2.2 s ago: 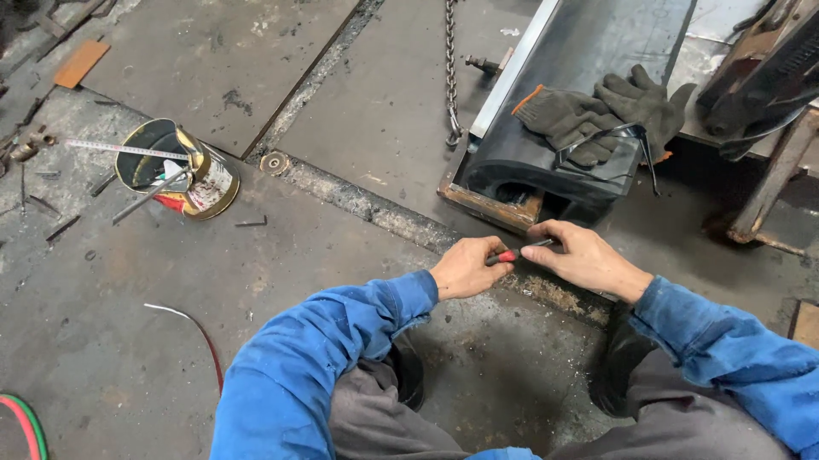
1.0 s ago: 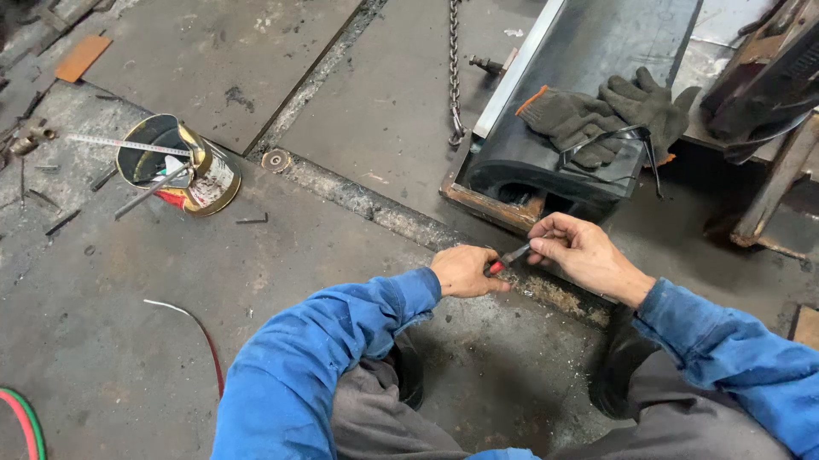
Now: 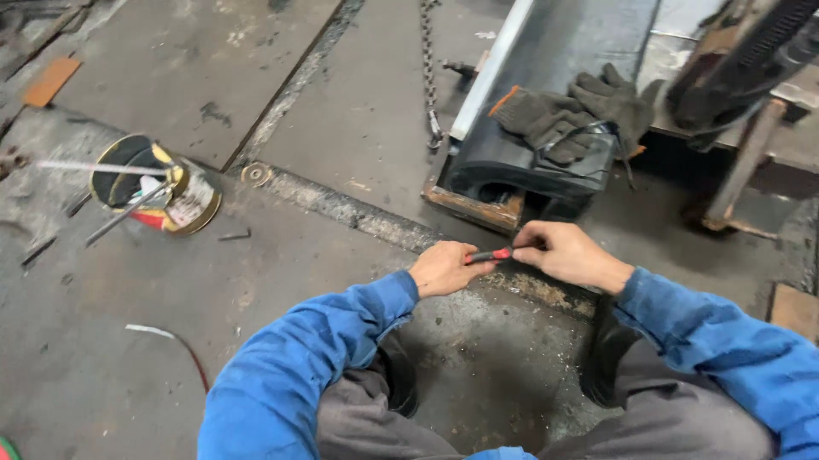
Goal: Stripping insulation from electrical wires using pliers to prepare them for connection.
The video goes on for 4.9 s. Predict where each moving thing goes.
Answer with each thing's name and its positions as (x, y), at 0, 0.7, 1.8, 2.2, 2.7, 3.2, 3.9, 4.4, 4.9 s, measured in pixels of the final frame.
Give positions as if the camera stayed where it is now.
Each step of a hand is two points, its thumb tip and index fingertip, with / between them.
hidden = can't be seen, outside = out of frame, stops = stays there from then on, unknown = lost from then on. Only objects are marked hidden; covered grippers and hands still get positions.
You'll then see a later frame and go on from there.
left hand: (492, 268)/(477, 269) (486, 250)/(478, 253) (495, 235)/(475, 264) (492, 233)/(484, 266) (492, 239)/(486, 254) (496, 243)/(489, 235) (497, 243)/(489, 217) (503, 285)/(506, 270) (489, 275)/(477, 274)
right hand: (519, 251)/(519, 244) (510, 275)/(499, 256) (506, 258)/(503, 254) (505, 256)/(499, 250) (506, 262)/(507, 249) (506, 269)/(507, 257) (506, 265)/(511, 261) (509, 253)/(510, 208) (522, 241)/(520, 207)

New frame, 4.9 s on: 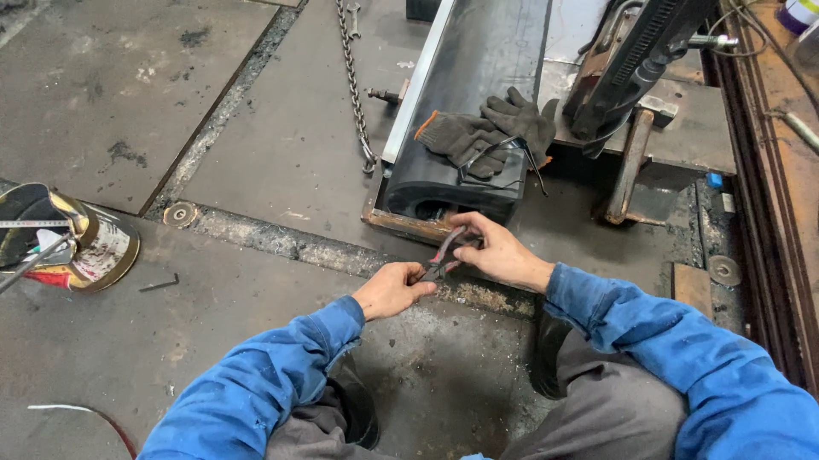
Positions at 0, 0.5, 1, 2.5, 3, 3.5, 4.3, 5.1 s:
red and black needle-nose pliers: (442, 258) (443, 272) (443, 269) (448, 256) (442, 254) (436, 259) (445, 287) (438, 280)
left hand: (432, 288)/(422, 289) (435, 277)/(424, 277) (440, 275)/(436, 269) (441, 269)/(430, 277) (435, 272)/(423, 261) (434, 269)/(420, 256) (421, 294)/(429, 282) (419, 281)/(411, 273)
right hand: (458, 253)/(453, 222) (451, 285)/(448, 265) (449, 266)/(444, 263) (451, 265)/(441, 248) (457, 274)/(455, 224) (446, 269)/(443, 224) (467, 289)/(456, 276) (462, 280)/(468, 273)

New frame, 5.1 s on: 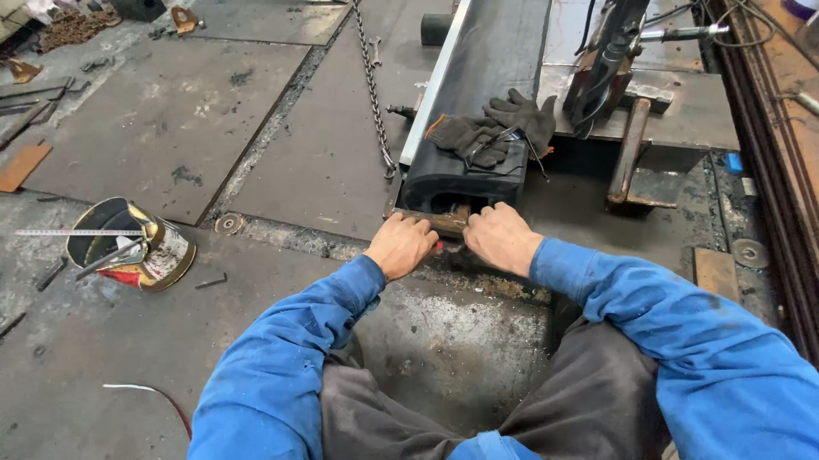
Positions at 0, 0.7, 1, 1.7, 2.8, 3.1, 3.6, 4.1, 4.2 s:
red and black needle-nose pliers: (452, 248) (450, 221) (448, 224) (435, 217) (449, 264) (448, 253) (441, 234) (435, 228) (431, 228)
left hand: (435, 249)/(427, 243) (427, 230)/(424, 227) (426, 225)/(424, 218) (429, 248)/(426, 241) (431, 258)/(420, 257) (422, 239)/(418, 242) (433, 247)/(439, 249) (435, 240)/(443, 242) (433, 239)/(441, 243)
right hand: (474, 245)/(480, 240) (474, 215)/(481, 211) (472, 209)/(476, 211) (468, 225)/(458, 208) (477, 260)/(482, 243) (470, 248)/(480, 238) (465, 220)/(460, 208) (464, 211)/(457, 195) (466, 212)/(458, 195)

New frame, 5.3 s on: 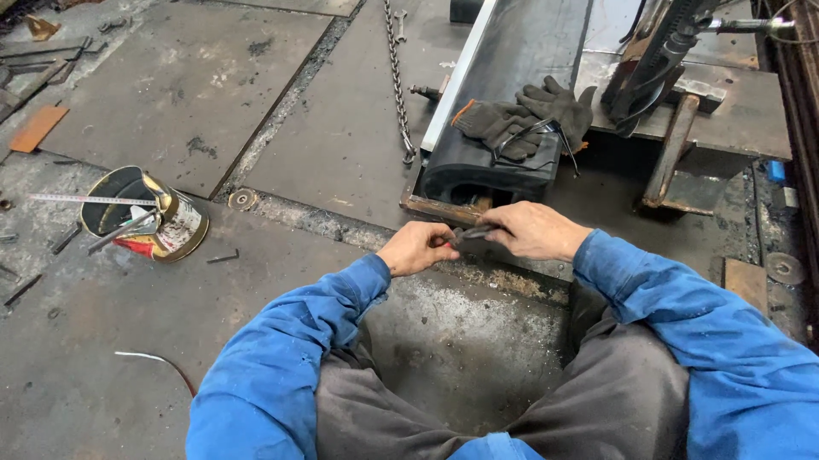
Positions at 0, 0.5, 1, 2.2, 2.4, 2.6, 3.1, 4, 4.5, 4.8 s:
left hand: (455, 257)/(450, 246) (456, 256)/(463, 238) (461, 256)/(455, 251) (458, 249)/(453, 249) (458, 248)/(453, 248) (456, 246)/(449, 250) (451, 250)/(439, 245) (451, 240)/(445, 238) (452, 242)/(448, 239) (455, 252)/(453, 246)
right hand: (489, 237)/(483, 226) (491, 246)/(490, 248) (496, 242)/(498, 239) (494, 245)/(495, 240) (495, 237)/(497, 229) (493, 230)/(496, 221) (498, 238)/(502, 224) stops

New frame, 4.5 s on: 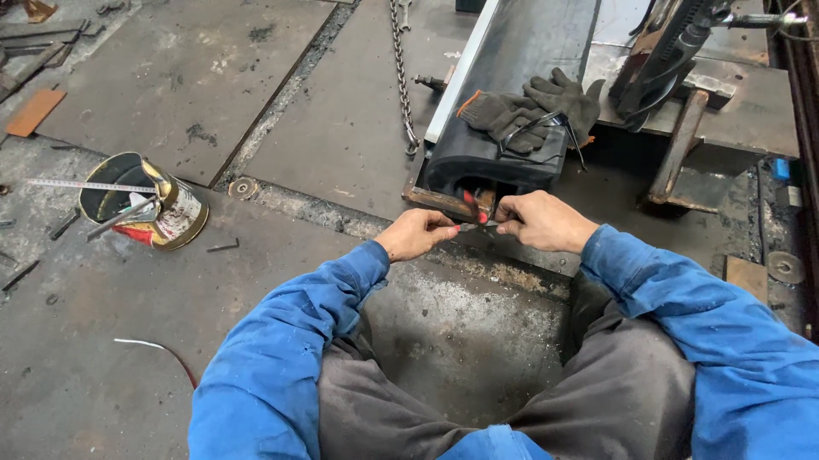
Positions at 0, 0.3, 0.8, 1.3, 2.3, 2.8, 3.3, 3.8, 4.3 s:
red and black needle-nose pliers: (480, 220) (474, 231) (474, 234) (471, 230) (473, 219) (471, 219) (470, 254) (476, 253) (487, 242)
left hand: (455, 233)/(450, 231) (457, 244)/(455, 238) (458, 235)/(455, 236) (452, 238)/(449, 228) (455, 234)/(444, 224) (459, 228)/(451, 214) (482, 254)/(467, 241) (472, 249)/(475, 239) (474, 245)/(470, 234)
right hand: (498, 230)/(504, 220) (502, 235)/(507, 222) (500, 235)/(503, 233) (497, 229)/(505, 219) (496, 223)/(500, 218) (495, 217)/(500, 216) (479, 223)/(487, 228) (481, 247)/(481, 230) (487, 254)/(492, 239)

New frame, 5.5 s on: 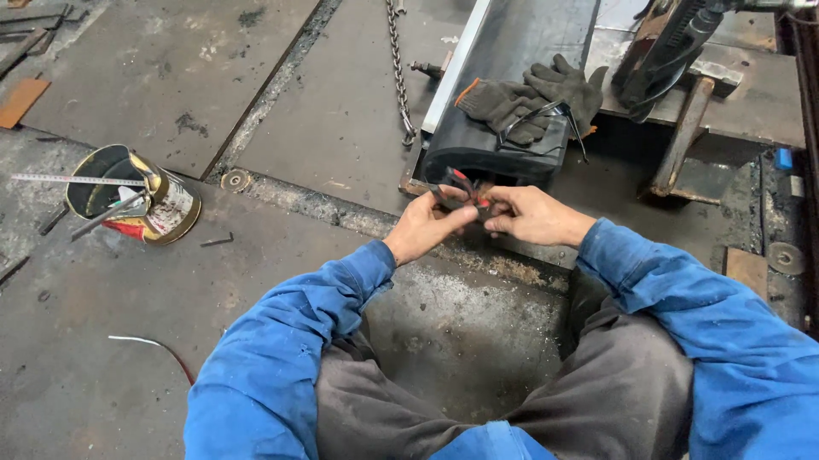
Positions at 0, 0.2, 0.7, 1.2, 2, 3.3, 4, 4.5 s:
red and black needle-nose pliers: (472, 201) (473, 208) (476, 226) (475, 229) (478, 214) (465, 215) (484, 244) (482, 242)
left hand: (469, 212)/(466, 201) (453, 188)/(461, 205) (474, 249)/(471, 226) (476, 243)/(471, 239) (466, 213)/(471, 204) (471, 229)/(469, 207) (455, 241)/(457, 226) (466, 242)/(457, 228)
right hand: (487, 226)/(478, 213) (491, 223)/(494, 210) (486, 228)/(490, 214) (475, 232)/(477, 220) (486, 227)/(483, 207) (482, 224)/(484, 206) (507, 229)/(496, 213) (509, 225)/(506, 217)

